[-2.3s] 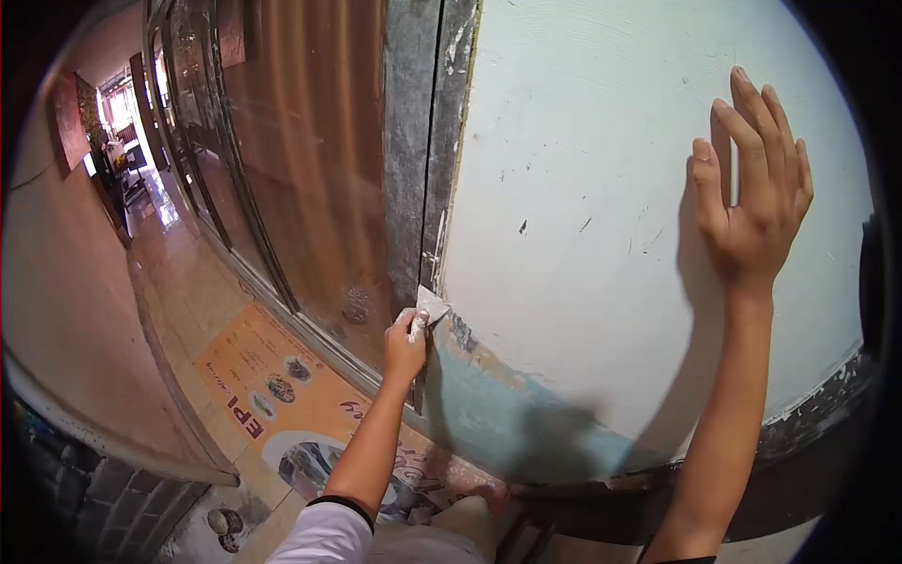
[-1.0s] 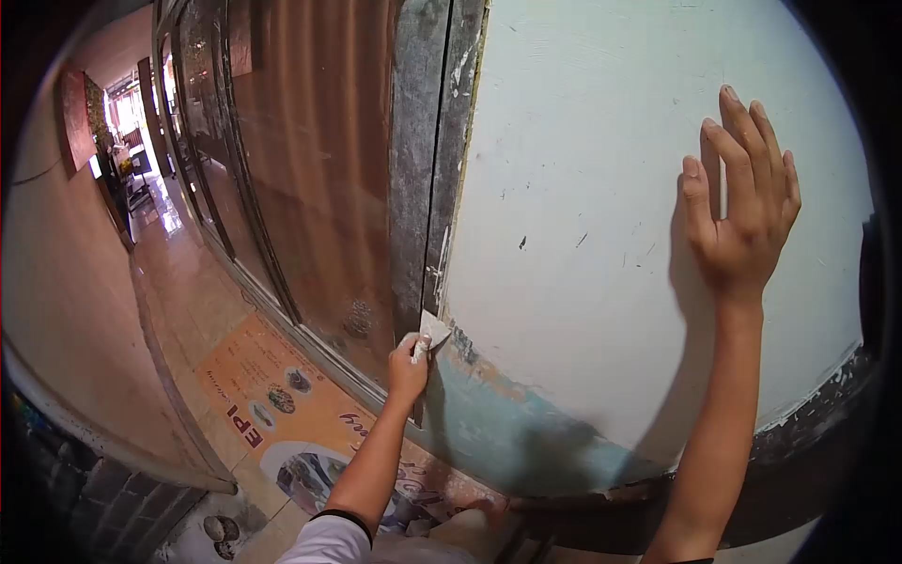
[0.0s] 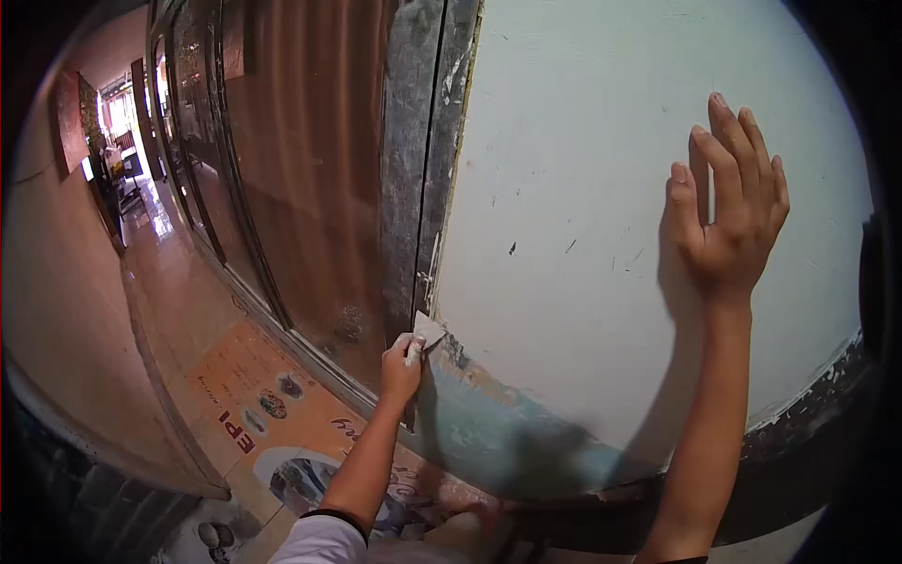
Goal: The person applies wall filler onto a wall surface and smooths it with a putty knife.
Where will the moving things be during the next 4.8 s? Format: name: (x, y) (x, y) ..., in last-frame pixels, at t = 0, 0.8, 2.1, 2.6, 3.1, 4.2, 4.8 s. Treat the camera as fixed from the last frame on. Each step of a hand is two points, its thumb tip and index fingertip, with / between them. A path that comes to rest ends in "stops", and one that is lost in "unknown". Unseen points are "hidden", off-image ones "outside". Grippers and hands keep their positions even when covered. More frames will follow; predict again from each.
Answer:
left hand: (418, 338)/(417, 343) (421, 340)/(420, 345) (423, 342)/(422, 340) (427, 341)/(425, 347) (427, 348)/(427, 354) (426, 350)/(427, 357) (433, 342)/(433, 352)

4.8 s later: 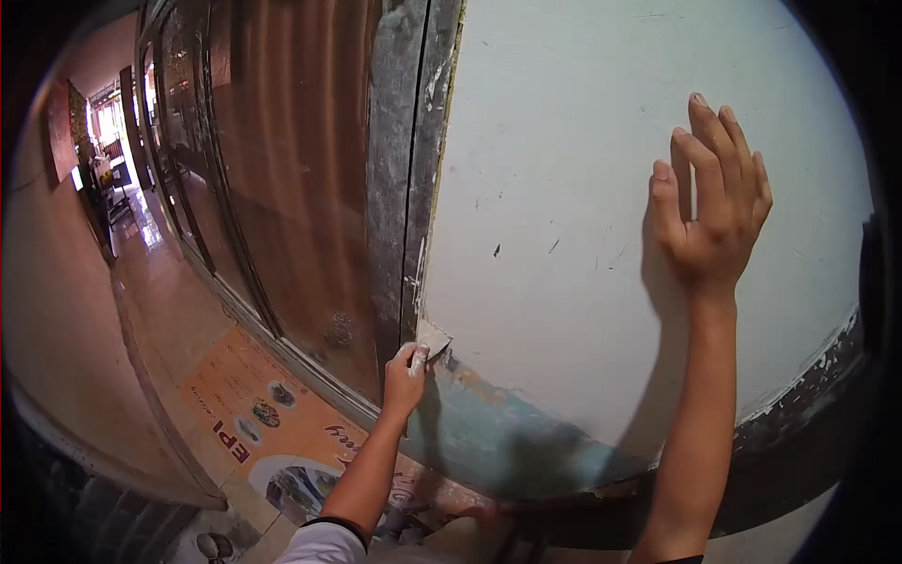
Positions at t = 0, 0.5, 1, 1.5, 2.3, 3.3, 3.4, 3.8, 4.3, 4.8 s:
putty knife: (426, 345) (428, 354) (426, 357) (430, 347) (430, 363) (435, 353) (432, 357) (429, 361) stops
left hand: (423, 345)/(423, 355) (425, 353)/(425, 362) (423, 359)/(423, 365) (427, 348)/(427, 356) (427, 364)/(428, 369) (431, 354)/(430, 360) (430, 357)/(428, 365) (428, 363)/(427, 366) (433, 372)/(431, 375) (428, 371)/(426, 375)

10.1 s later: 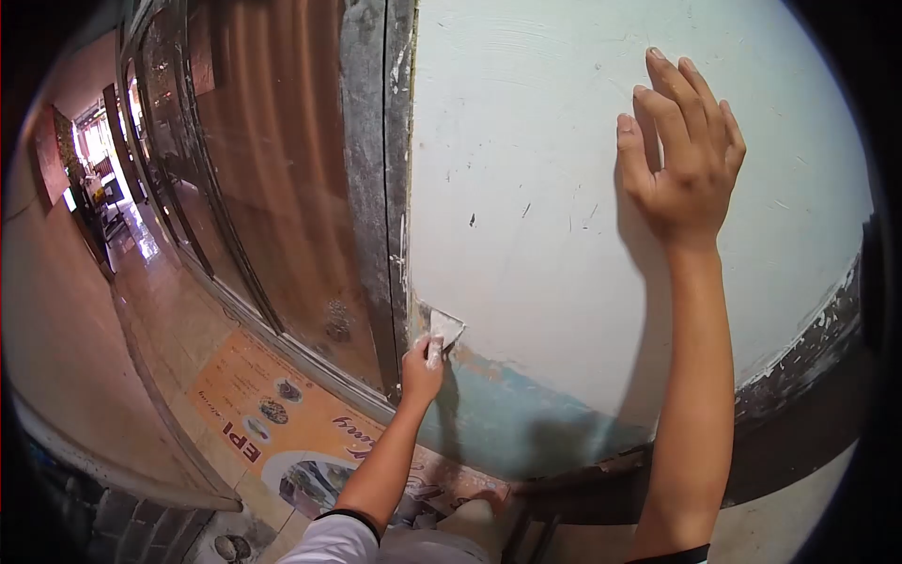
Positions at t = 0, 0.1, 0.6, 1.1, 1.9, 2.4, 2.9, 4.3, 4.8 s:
left hand: (437, 337)/(436, 339) (438, 336)/(437, 335) (439, 335)/(440, 335) (439, 342)/(438, 345) (445, 339)/(445, 342) (444, 347)/(444, 350) (434, 353)/(434, 359) (436, 348)/(435, 353) (436, 343)/(437, 350)
right hand: (636, 123)/(638, 105) (633, 125)/(637, 106) (672, 198)/(657, 146) (690, 194)/(676, 146) (687, 195)/(675, 149) unknown

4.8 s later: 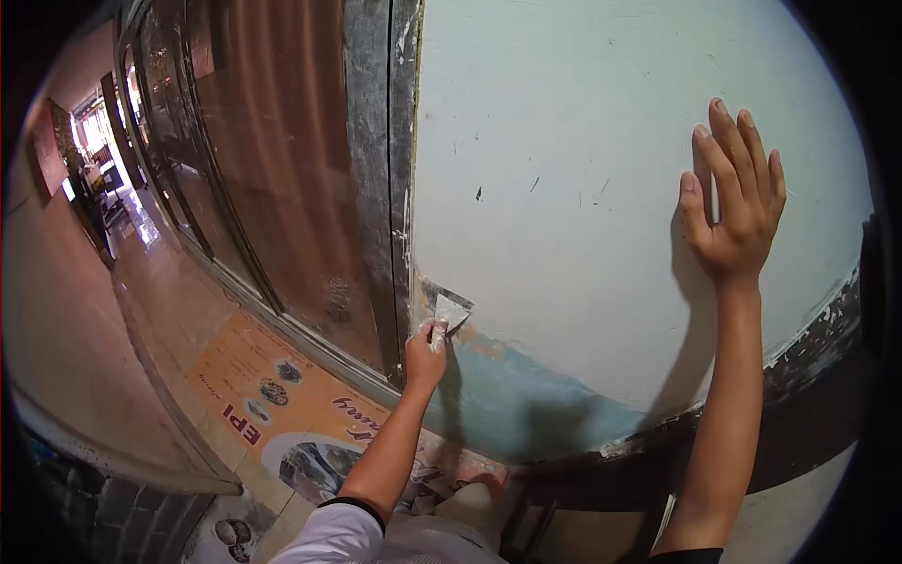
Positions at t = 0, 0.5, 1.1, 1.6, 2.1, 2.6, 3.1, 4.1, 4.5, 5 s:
putty knife: (445, 319) (447, 326) (445, 332) (454, 320) (453, 321) (452, 322) (463, 313) (431, 320) (404, 307) (406, 293)
left hand: (439, 321)/(439, 329) (444, 330)/(444, 333) (443, 335)/(442, 335) (452, 324)/(451, 326) (448, 324)/(448, 324) (448, 324)/(446, 330) (457, 316)/(458, 321) (429, 319)/(431, 328) (402, 309)/(407, 312) (403, 296)/(407, 299)

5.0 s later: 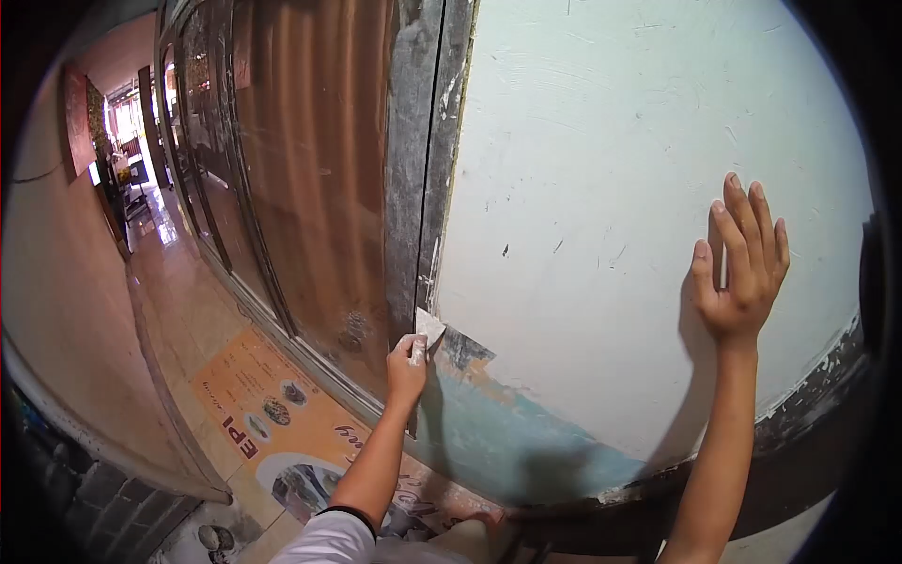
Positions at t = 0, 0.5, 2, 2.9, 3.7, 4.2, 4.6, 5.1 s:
putty knife: (424, 334) (426, 325) (434, 311) (434, 311) (433, 310) (439, 301) (440, 297) (441, 290)
left hand: (421, 337)/(424, 340) (421, 327)/(425, 333) (430, 313)/(431, 315) (430, 314)/(431, 314) (430, 313)/(432, 314) (433, 307)/(437, 306) (435, 301)/(437, 306) (434, 296)/(437, 295)

